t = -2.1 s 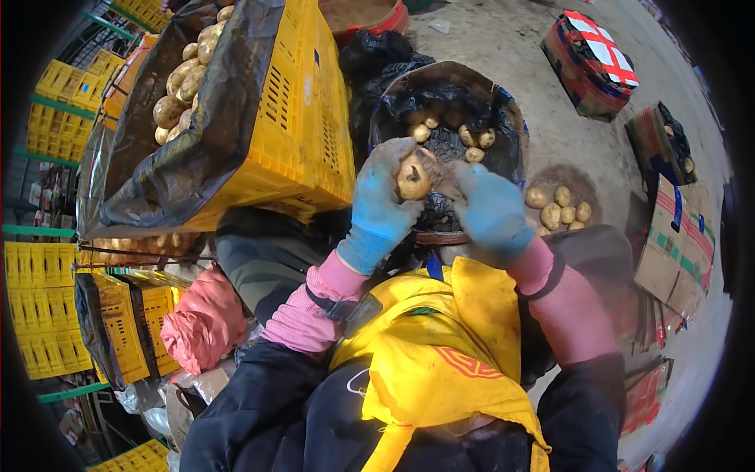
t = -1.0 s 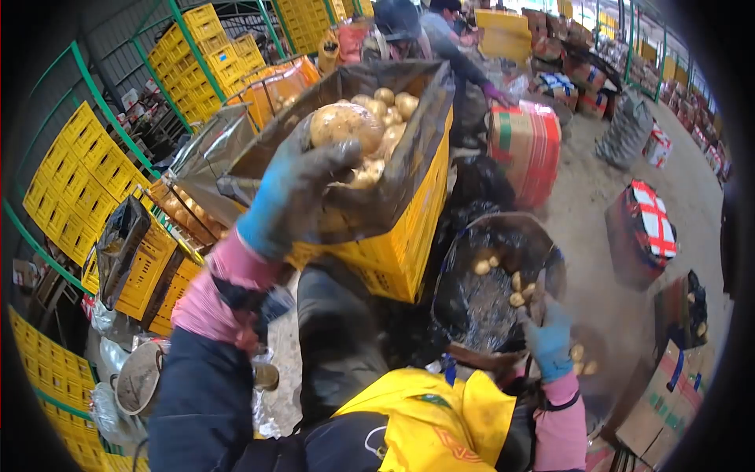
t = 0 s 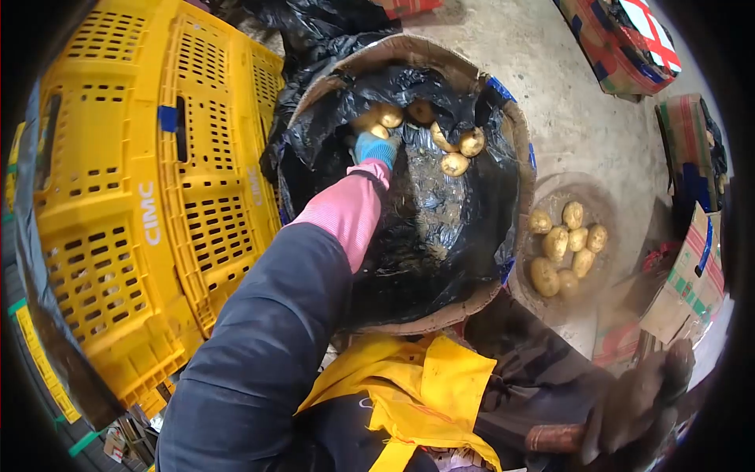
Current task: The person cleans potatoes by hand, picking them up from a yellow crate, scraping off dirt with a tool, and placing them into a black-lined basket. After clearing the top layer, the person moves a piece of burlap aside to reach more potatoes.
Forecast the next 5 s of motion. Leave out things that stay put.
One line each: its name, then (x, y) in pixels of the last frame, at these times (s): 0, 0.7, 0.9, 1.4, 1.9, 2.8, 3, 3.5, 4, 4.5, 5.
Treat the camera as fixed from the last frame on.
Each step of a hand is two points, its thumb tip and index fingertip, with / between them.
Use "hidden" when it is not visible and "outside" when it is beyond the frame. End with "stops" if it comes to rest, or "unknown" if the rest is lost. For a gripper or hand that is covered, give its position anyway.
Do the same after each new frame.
wooden-handled knife: (596, 434) (479, 448) (460, 464) (542, 378) (529, 411) (313, 439) (319, 426) (290, 453) outside (304, 431) (338, 464)
potato: (377, 132) (478, 256) (469, 254) (576, 219) stops
potato: (389, 117) (389, 117) (389, 117) (389, 117) (380, 157) (277, 387) (278, 376) (253, 382) (274, 400) (260, 390) hidden
left hand: (400, 139)/(374, 138) (451, 420)/(449, 445) (424, 464)/outside (436, 289)/(430, 257) (386, 177)/(371, 143) (295, 456)/(229, 414) (287, 444)/(231, 388) (273, 457)/(194, 374) (297, 454)/(223, 409) (283, 439)/(192, 422) unknown

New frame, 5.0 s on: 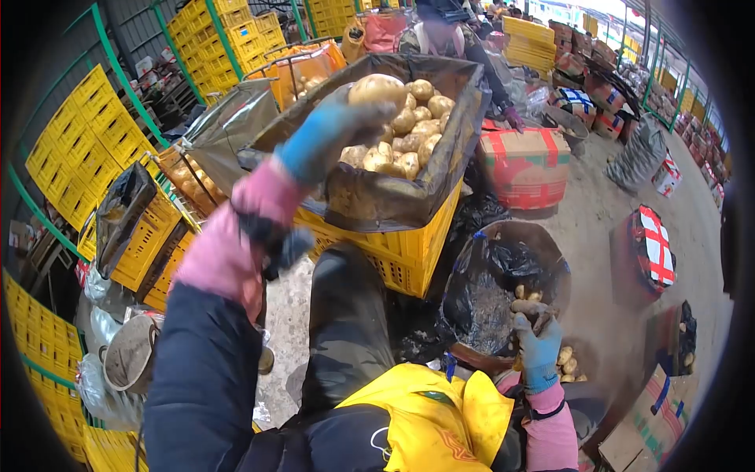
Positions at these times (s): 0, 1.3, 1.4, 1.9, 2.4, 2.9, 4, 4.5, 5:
wooden-handled knife: (537, 309) (618, 336) (612, 348) (614, 353) (615, 327) (587, 333) (547, 335) (555, 338) (545, 340)
potato: hidden (527, 308) (537, 320) (538, 371) stops
potato: (534, 296) (534, 296) (534, 296) (534, 296) (538, 279) (550, 297) (534, 311) (537, 312) (526, 310)
left hand: (393, 113)/(390, 92) (548, 311)/(551, 285) (554, 323)/(563, 293) (555, 319)/(561, 311) (540, 288)/(534, 267) (543, 283)/(553, 287) (515, 312)/(536, 290) (509, 307)/(530, 266) (515, 327)/(532, 293)
right hand: (521, 317)/(522, 306) (640, 331)/(632, 313) (633, 337)/(631, 317) (640, 336)/(638, 318) (638, 317)/(633, 310) (586, 310)/(579, 303) (545, 320)/(542, 294) (535, 333)/(553, 293) (551, 318)/(544, 290)

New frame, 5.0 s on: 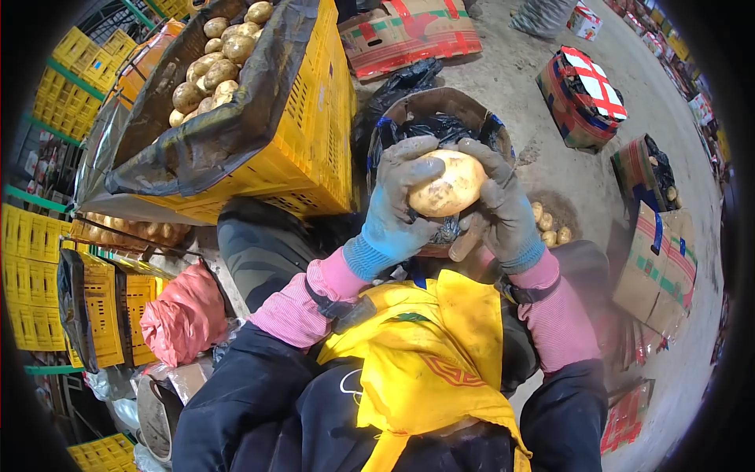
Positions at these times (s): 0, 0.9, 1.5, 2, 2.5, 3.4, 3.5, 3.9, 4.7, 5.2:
wooden-handled knife: (490, 212) (503, 189) (579, 188) (584, 201) (579, 197) (569, 192) (568, 191) (562, 153) (463, 194) (411, 194)
potato: (464, 177) (464, 177) (465, 176) (470, 171) (78, 105) hidden hidden hidden hidden hidden
potato: hidden hidden hidden (460, 160) (460, 160) (460, 160) (460, 160) (461, 158) (411, 176) (385, 171)
left hand: (444, 209)/(439, 160) (216, 34)/(222, 12) (464, 183)/(467, 172) (466, 156)/(480, 161) (55, 120)/(63, 95) (453, 187)/(455, 179) (461, 164)/(469, 156) (469, 168)/(461, 156) (427, 216)/(403, 127) (406, 204)/(378, 133)
right hand: (483, 182)/(463, 150) (498, 138)/(487, 135) (609, 170)/(601, 153) (616, 168)/(605, 155) (546, 155)/(533, 133) (570, 150)/(566, 139) (591, 162)/(587, 153) (585, 134)/(568, 132) (433, 184)/(426, 149) (419, 204)/(413, 155)

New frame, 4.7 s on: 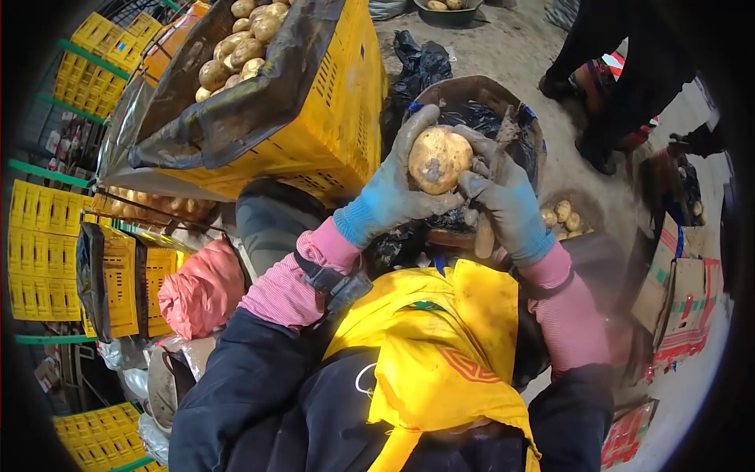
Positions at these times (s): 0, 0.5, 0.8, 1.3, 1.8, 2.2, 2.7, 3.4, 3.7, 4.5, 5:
wooden-handled knife: (493, 183) (439, 180) (461, 159) (484, 169) (496, 180) (509, 196) (498, 213) (439, 233) (465, 206) (605, 162) (596, 156)
potato: (440, 160) (414, 154) (411, 152) (431, 157) (455, 171) (471, 180) (458, 170) (407, 178) (175, 53) hidden hidden
left hand: (455, 203)/(434, 109) (434, 189)/(408, 115) (429, 194)/(406, 113) (437, 191)/(411, 113) (440, 194)/(444, 136) (455, 200)/(470, 147) (449, 204)/(432, 129) (425, 220)/(392, 147) (170, 83)/(174, 59) (478, 186)/(478, 180) (475, 135)/(469, 137)
right hand: (463, 170)/(457, 134) (447, 191)/(443, 140) (460, 172)/(461, 127) (443, 184)/(447, 133) (468, 190)/(466, 147) (487, 188)/(482, 159) (484, 191)/(477, 141) (446, 154)/(419, 138) (464, 130)/(438, 125) (627, 137)/(610, 125) (601, 141)/(587, 128)

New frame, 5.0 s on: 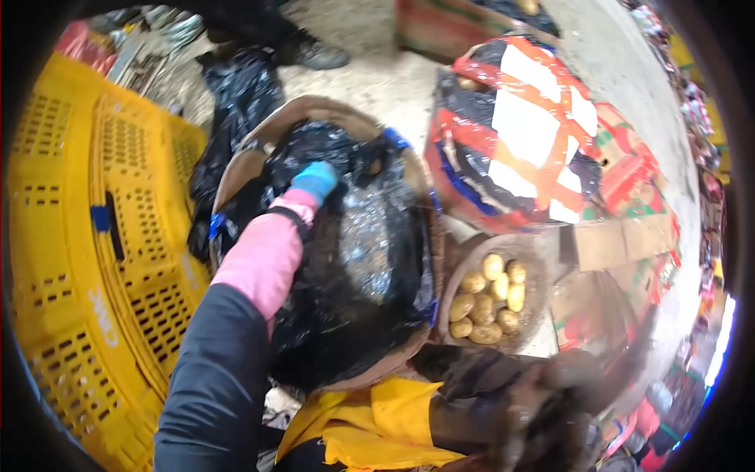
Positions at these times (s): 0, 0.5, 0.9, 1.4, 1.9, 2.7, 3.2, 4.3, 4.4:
wooden-handled knife: outside outside (409, 463) outside outside (522, 468) (538, 453) (534, 463) (536, 466)
potato: hidden hidden (273, 385) outside hidden hidden hidden hidden hidden
potato: hidden hidden (349, 453) (349, 453) (349, 453) (349, 453) (385, 238) (524, 346) (524, 346)
left hand: (332, 172)/(327, 175) (356, 202)/(342, 191) (260, 401)/(263, 348) outside unknown
right hand: (549, 429)/(533, 357) (518, 444)/(483, 381) (374, 469)/(363, 416) outside outside/(285, 450) (590, 413)/(569, 366) (625, 393)/(609, 355) (614, 414)/(584, 349) (607, 412)/(572, 358)

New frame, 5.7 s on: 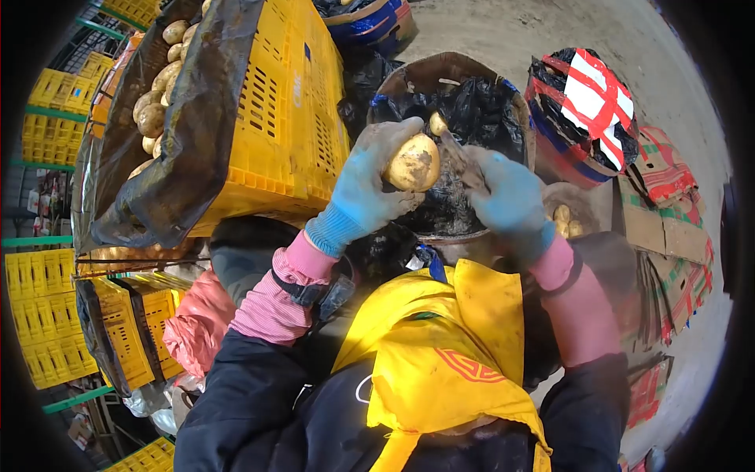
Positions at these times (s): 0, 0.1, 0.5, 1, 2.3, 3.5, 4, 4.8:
wooden-handled knife: (466, 168) (461, 168) (481, 172) (488, 202) (443, 185) (487, 177) (469, 178) (444, 198)
potato: (413, 163) (422, 167) (415, 159) (436, 163) (407, 164) (391, 182) (165, 328) hidden
left hand: (416, 193)/(417, 124) (421, 196)/(426, 129) (437, 205)/(408, 120) (447, 209)/(418, 123) (404, 183)/(400, 136) (341, 163)/(421, 158) (149, 340)/(187, 212) (160, 328)/(157, 320)
right hand: (462, 181)/(458, 156) (466, 178)/(461, 154) (456, 187)/(446, 173) (458, 182)/(459, 140) (442, 206)/(441, 178) (452, 171)/(449, 149) (433, 181)/(432, 150) (423, 181)/(420, 168)

